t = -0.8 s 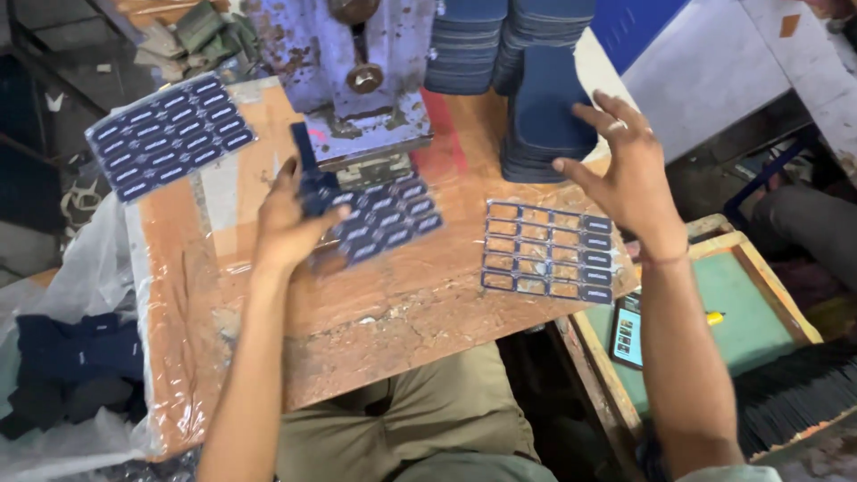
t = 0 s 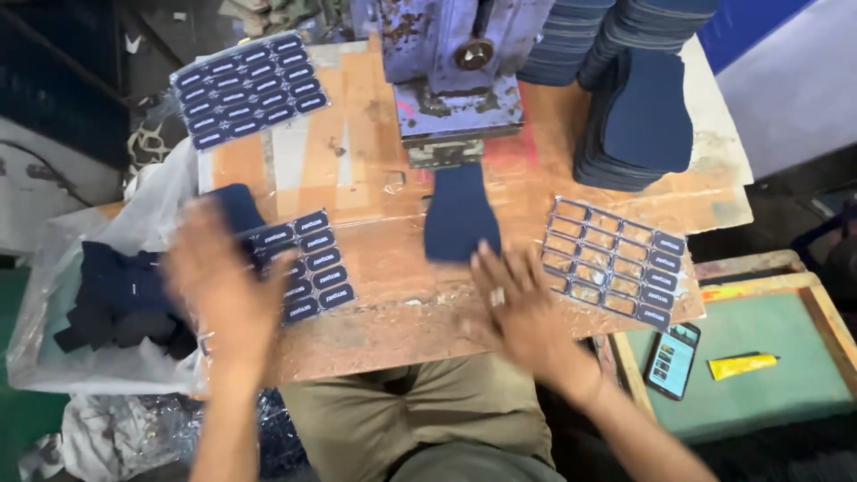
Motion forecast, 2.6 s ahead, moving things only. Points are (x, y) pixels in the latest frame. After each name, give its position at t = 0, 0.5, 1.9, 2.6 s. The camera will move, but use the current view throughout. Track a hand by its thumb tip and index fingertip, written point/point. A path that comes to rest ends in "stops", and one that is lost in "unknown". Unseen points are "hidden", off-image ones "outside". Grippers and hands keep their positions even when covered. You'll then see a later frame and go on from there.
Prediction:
mostly empty navy label sheet: (612, 262) (612, 262) (400, 215) (404, 216)
navy fabric shoe piece: (459, 214) (442, 179) (458, 171) (460, 175)
left hand: (300, 259)/(216, 209) (438, 234)/(426, 191) (417, 221)/(418, 199) (422, 219)/(421, 191)
right hand: (464, 321)/(476, 258) (447, 236)/(454, 194) (470, 220)/(464, 184) (471, 216)/(467, 184)

